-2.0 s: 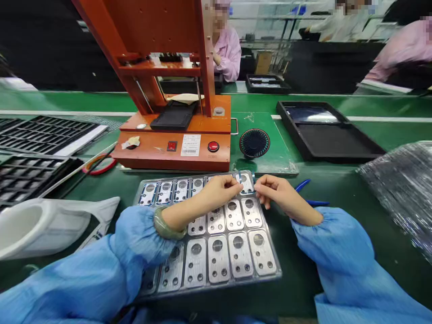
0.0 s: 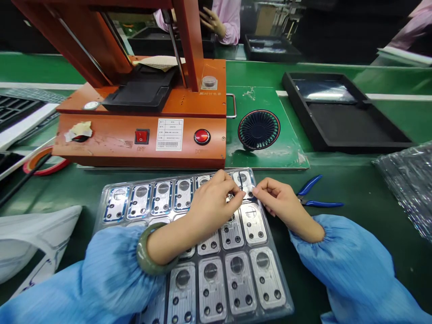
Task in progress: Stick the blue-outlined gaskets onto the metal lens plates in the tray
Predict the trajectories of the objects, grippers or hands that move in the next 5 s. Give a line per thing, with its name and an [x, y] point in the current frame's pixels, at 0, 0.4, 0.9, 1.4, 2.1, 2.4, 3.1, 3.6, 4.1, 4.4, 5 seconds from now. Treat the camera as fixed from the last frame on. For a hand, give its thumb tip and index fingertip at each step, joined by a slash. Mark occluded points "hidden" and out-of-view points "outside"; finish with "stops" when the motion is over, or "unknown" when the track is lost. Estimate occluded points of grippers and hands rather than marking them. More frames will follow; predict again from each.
metal lens plate: [245, 184] [245, 184] [245, 184] [245, 184] [245, 184] [245, 184] [245, 184] [245, 184] [246, 184] [249, 183] [261, 173]
blue-outlined gasket: [246, 189] [246, 188] [246, 188] [246, 189] [244, 188] [245, 188] [244, 189] [244, 189] [246, 188] [248, 186] [257, 185]
left hand: [241, 192]/[238, 199] [241, 193]/[238, 200] [241, 193]/[238, 199] [240, 194]/[238, 198] [239, 194]/[237, 196] [240, 194]/[237, 196] [239, 194]/[236, 196] [240, 194]/[237, 195] [239, 191]/[237, 199] [243, 193]/[241, 204] [245, 204]/[250, 189]
right hand: [251, 189]/[258, 197] [251, 189]/[258, 197] [252, 193]/[257, 198] [252, 195]/[256, 199] [254, 195]/[255, 199] [253, 195]/[256, 199] [253, 195]/[257, 199] [248, 196]/[256, 199] [252, 196]/[258, 196] [257, 194]/[262, 197] [268, 193]/[271, 196]

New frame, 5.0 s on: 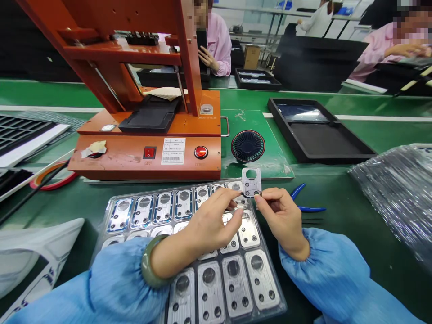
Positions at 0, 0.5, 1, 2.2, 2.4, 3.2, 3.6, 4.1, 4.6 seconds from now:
metal lens plate: [252, 182] [248, 185] [247, 187] [243, 188] [243, 188] [241, 193] [239, 195] stops
blue-outlined gasket: [248, 193] [247, 192] [247, 191] [243, 191] [243, 191] [241, 195] [239, 196] stops
left hand: [239, 209]/[243, 196] [240, 205]/[241, 197] [245, 202]/[241, 201] [242, 197]/[237, 201] [243, 196]/[237, 201] [241, 193]/[236, 202] [241, 192]/[231, 203] [238, 190]/[230, 201] [236, 188]/[235, 194]
right hand: [258, 199]/[261, 201] [256, 201]/[259, 203] [253, 201]/[257, 203] [249, 203]/[252, 205] [249, 203]/[252, 205] [248, 207]/[253, 209] stops

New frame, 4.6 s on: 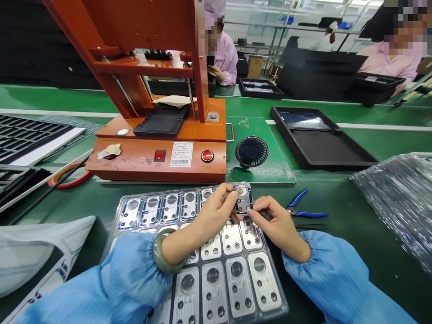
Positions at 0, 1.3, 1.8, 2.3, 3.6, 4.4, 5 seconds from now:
metal lens plate: [242, 198] [241, 201] [242, 201] [241, 200] [246, 221] [247, 227] [245, 229]
blue-outlined gasket: [242, 199] [241, 202] [242, 202] [241, 202] [246, 223] [247, 229] [245, 230]
left hand: [241, 191]/[239, 196] [235, 190]/[234, 203] [235, 189]/[234, 202] [236, 190]/[236, 202] [246, 204]/[237, 218] [249, 209]/[238, 222] [247, 209]/[235, 222]
right hand: [250, 211]/[254, 213] [250, 214]/[253, 216] [258, 215]/[251, 213] [251, 209]/[253, 218] [253, 207]/[253, 216] [253, 206]/[256, 217] [251, 209]/[255, 219]

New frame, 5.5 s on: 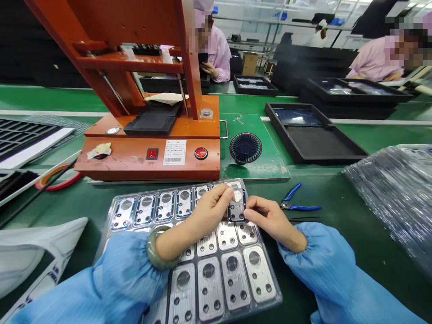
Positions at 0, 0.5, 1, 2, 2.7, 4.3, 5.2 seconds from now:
metal lens plate: [236, 204] [235, 200] [235, 196] stops
blue-outlined gasket: [236, 206] [235, 202] [235, 197] stops
black foam tray with a screen panel: [311, 132] [311, 132] [311, 132] [311, 132] [306, 128] [305, 119] [305, 118]
left hand: [233, 191]/[232, 205] [231, 188]/[231, 200] [230, 184]/[233, 192] [230, 185]/[234, 188] [229, 187]/[232, 190] [233, 192]/[237, 197] [232, 197]/[234, 184]
right hand: [241, 211]/[248, 217] [243, 219]/[248, 222] [245, 209]/[251, 217] [242, 207]/[238, 211] [297, 160]/[305, 152] [307, 133]/[313, 135] [299, 121]/[304, 125]

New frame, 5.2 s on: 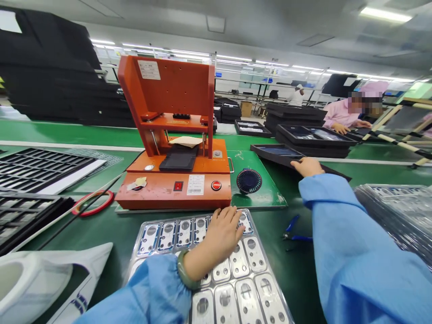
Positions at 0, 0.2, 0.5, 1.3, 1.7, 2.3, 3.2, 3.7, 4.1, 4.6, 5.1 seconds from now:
black foam tray with a screen panel: [296, 160] [294, 163] [292, 167] [288, 170] [292, 165] [293, 167] [303, 168] [315, 171] [331, 173] [336, 176] [336, 176]

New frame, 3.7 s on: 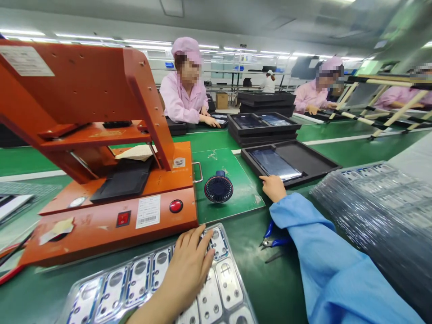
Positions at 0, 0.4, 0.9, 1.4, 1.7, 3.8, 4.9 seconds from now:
black foam tray with a screen panel: [289, 163] [304, 161] [309, 164] stops
left hand: [209, 249]/[213, 233] [210, 249]/[213, 233] [212, 250]/[215, 234] [215, 248]/[214, 228] [216, 246]/[214, 226] [224, 253]/[223, 236] [192, 261]/[199, 248]
right hand: [261, 184]/[263, 179] [278, 178]/[281, 174] [254, 189]/[253, 185] unknown

